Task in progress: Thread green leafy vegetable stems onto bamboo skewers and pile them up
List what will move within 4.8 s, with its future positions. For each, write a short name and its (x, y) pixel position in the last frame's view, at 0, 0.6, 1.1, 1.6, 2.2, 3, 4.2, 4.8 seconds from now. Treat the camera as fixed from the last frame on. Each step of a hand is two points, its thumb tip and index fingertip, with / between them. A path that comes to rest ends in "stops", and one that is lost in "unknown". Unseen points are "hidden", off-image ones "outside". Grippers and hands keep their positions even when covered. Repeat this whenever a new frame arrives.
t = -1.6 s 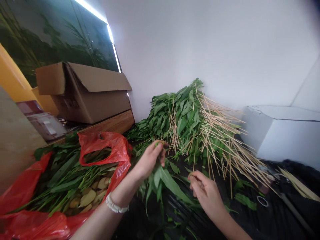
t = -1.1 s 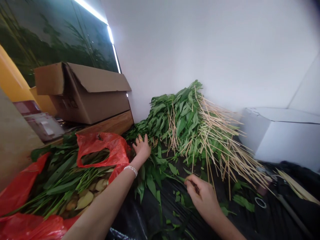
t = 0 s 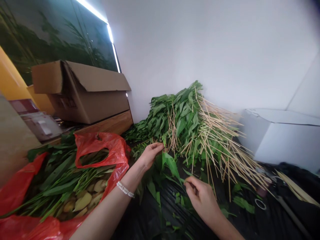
handful of loose leaf scraps: hidden hidden (202, 207) (202, 207) (202, 207) (202, 207) (202, 207) (212, 202)
short leafy sprig: (167, 163) (164, 165) (151, 155) hidden hidden hidden hidden hidden
small green leaf: hidden hidden (175, 169) (175, 169) (175, 169) (166, 164) hidden hidden
left hand: (165, 146)/(164, 146) (166, 148)/(162, 149) (155, 139)/(153, 139) (170, 164)/(170, 163) (173, 174)/(174, 174) (161, 157)/(161, 150) (198, 185)/(204, 178) (215, 215)/(214, 196)
right hand: (186, 183)/(186, 189) (187, 183)/(185, 187) (200, 171)/(196, 172) (209, 165)/(204, 165) (210, 164)/(205, 165) (209, 166)/(205, 167) (227, 156)/(222, 158) (227, 157)/(221, 158)

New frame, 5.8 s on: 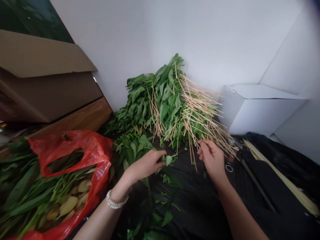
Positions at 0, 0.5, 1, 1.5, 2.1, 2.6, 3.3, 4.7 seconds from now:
handful of loose leaf scraps: (167, 162) (152, 198) (143, 187) (132, 153) (147, 182) (168, 198) (168, 174) (144, 169)
left hand: (166, 165)/(168, 162) (152, 213)/(154, 202) (147, 187)/(146, 189) (134, 154)/(134, 158) (149, 192)/(152, 188) (174, 222)/(168, 198) (174, 184)/(167, 168) (141, 155)/(143, 154)
right hand: (201, 142)/(198, 143) (199, 144)/(196, 144) (199, 144)/(196, 144) (198, 145)/(196, 144) (198, 145)/(195, 144) (198, 145)/(195, 144) (198, 144)/(195, 145) (152, 177)/(148, 183)

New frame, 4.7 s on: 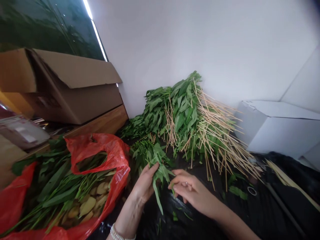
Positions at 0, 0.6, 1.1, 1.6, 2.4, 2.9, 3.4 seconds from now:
handful of loose leaf scraps: (160, 177) (151, 174) (146, 188) (161, 188) hidden hidden (170, 196)
broad torn green leaf: (238, 193) (238, 193) (238, 193) (238, 193) (234, 176) (240, 178) hidden
left hand: (162, 163)/(162, 161) (152, 162)/(154, 161) (148, 179)/(150, 176) unknown
right hand: (174, 186)/(170, 192) (185, 195)/(182, 202) (160, 160)/(156, 163) (167, 178)/(164, 182) (241, 178)/(237, 175) (250, 180)/(249, 181) (177, 191)/(174, 199)

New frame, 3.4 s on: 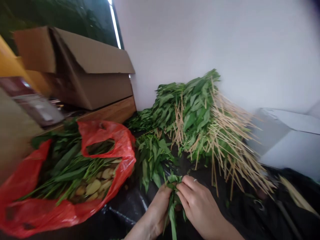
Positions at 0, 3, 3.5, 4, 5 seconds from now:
long leafy water spinach stem: hidden (64, 113) (28, 110) (119, 67) (199, 182)
left hand: (180, 181)/(186, 186) (8, 112)/(18, 107) outside (103, 127)/(101, 110) (181, 146)/(184, 148)

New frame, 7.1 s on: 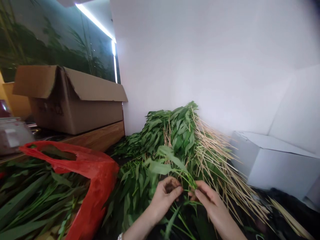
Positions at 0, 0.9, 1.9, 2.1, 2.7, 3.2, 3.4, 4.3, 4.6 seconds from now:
long leafy water spinach stem: (179, 173) (180, 166) (177, 169) (179, 170) (176, 171) (179, 171) (186, 167) (183, 167) (179, 167)
left hand: (183, 188)/(179, 188) (138, 155)/(146, 161) (157, 167)/(155, 166) (157, 169)/(154, 172) (149, 162)/(148, 157) (154, 167)/(153, 162) (165, 182)/(169, 175) (138, 161)/(140, 158) (152, 160)/(154, 163)
right hand: (194, 189)/(190, 185) (206, 192)/(201, 189) (208, 190)/(202, 186) (208, 189)/(203, 186) (205, 192)/(200, 190) (207, 190)/(203, 187) (212, 186)/(211, 180) (213, 186)/(210, 180) (212, 189)/(207, 181)

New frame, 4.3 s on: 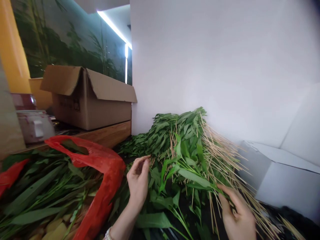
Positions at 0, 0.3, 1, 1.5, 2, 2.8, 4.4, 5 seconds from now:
long leafy water spinach stem: (190, 172) (186, 172) (182, 185) (186, 190) (186, 196) (178, 185) (180, 178) (184, 199)
left hand: (148, 161)/(150, 158) (162, 161)/(163, 164) (164, 167)/(163, 165) (170, 196)/(177, 195) (178, 198)/(178, 196) (151, 164)/(153, 168) outside (181, 181)/(178, 183)
right hand: (221, 195)/(217, 188) (220, 197)/(215, 189) (224, 206)/(217, 193) (219, 209)/(212, 196) (217, 211)/(208, 199) (218, 200)/(210, 191) (203, 202)/(197, 195) (202, 207)/(195, 207)

